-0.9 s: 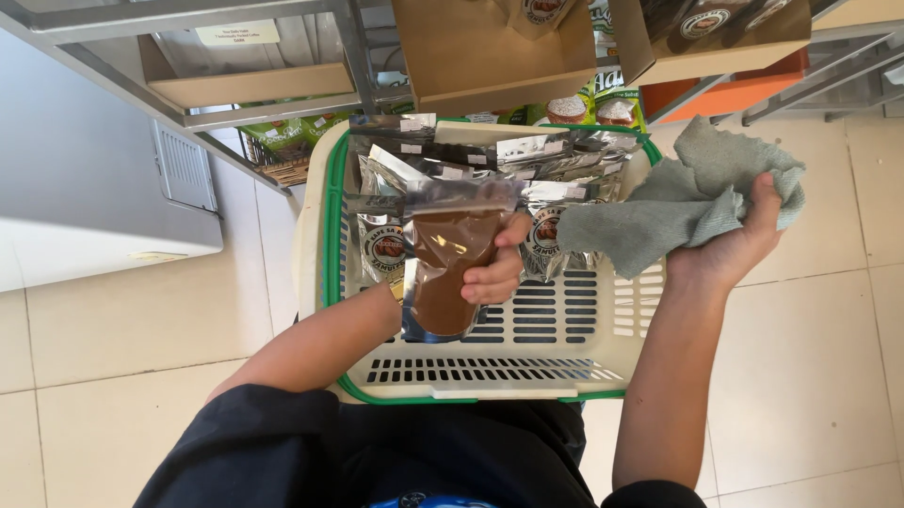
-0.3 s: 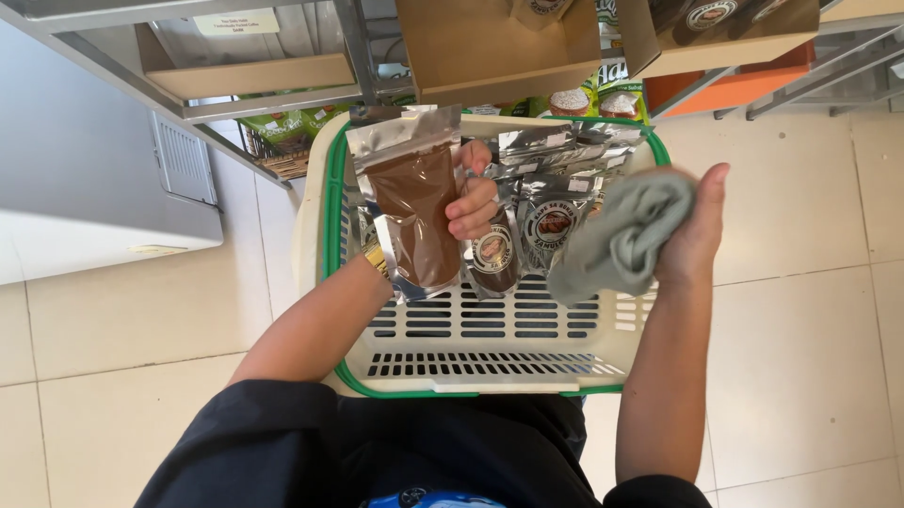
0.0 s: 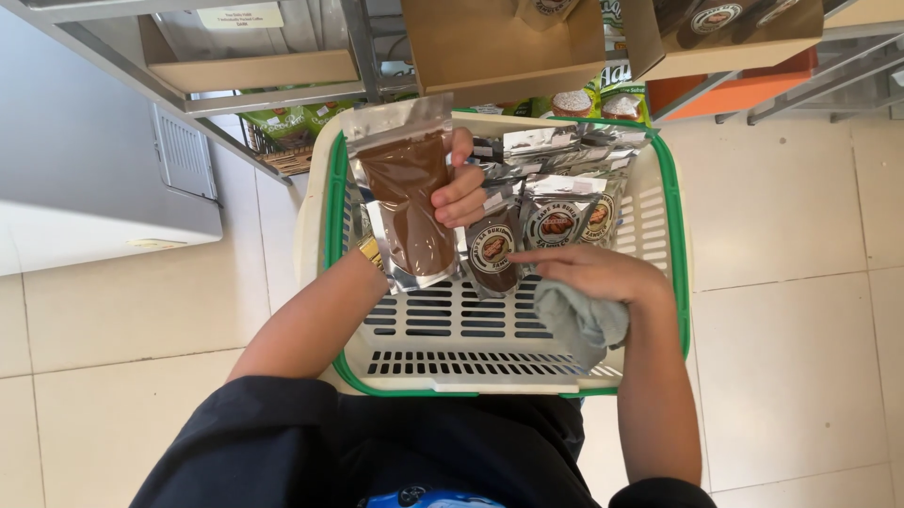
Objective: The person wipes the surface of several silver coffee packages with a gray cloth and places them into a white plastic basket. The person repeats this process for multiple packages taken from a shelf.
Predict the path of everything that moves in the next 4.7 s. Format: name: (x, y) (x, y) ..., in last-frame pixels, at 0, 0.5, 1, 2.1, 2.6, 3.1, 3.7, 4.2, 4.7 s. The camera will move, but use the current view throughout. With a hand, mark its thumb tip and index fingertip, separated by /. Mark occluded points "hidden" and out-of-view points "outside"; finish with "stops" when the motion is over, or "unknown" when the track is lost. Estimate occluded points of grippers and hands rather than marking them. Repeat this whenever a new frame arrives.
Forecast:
gray cloth: (582, 317) (563, 325) (581, 295) (671, 202) (644, 191) (627, 213) (548, 212) (537, 181) (643, 251)
silver coffee package with clear side: (407, 195) (408, 183) (441, 190) hidden hidden hidden hidden hidden hidden
silver coffee package with round logo: (548, 10) (548, 10) (548, 10) hidden outside outside (552, 152) (538, 130) (465, 233)
left hand: (417, 150)/(456, 164) (423, 132)/(454, 154) (448, 136)/(468, 161) (512, 68)/(508, 42) outside outside (537, 179)/(543, 188) (528, 198)/(544, 181) (487, 254)/(476, 243)
right hand: (540, 268)/(511, 261) (514, 287)/(495, 266) (558, 241)/(542, 236) (784, 180)/(725, 162) (704, 170)/(683, 162) (704, 208)/(676, 168) (523, 215)/(586, 152) (526, 186)/(568, 137) (683, 189)/(724, 192)

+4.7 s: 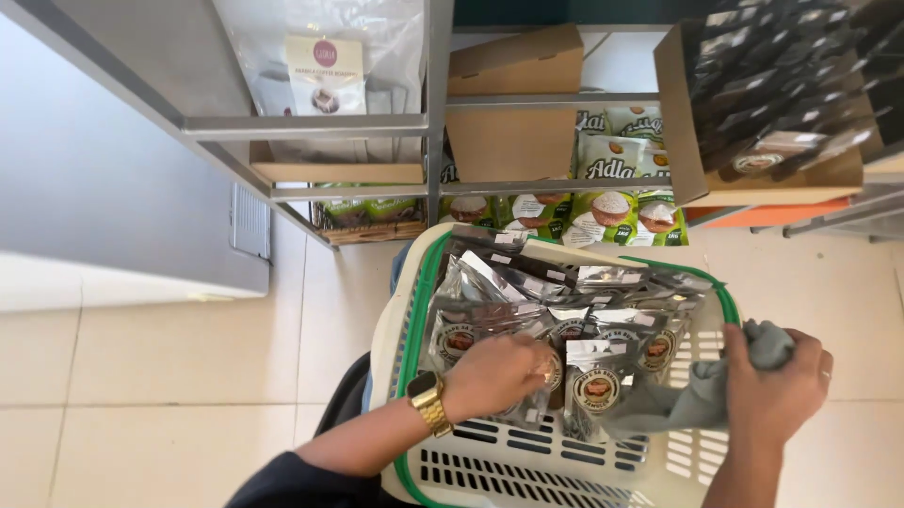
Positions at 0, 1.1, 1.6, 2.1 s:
gray cloth: (706, 388) (817, 498) (705, 455) (684, 469)
white plastic basket with green rim: (558, 374) (750, 354) (660, 365) (674, 376)
left hand: (550, 383)/(536, 366) (652, 265)/(628, 237) (592, 282)/(588, 267) (625, 288)/(626, 271)
right hand: (749, 333)/(792, 339) (864, 475)/(876, 469) (733, 439)/(750, 442) (716, 467)/(737, 473)

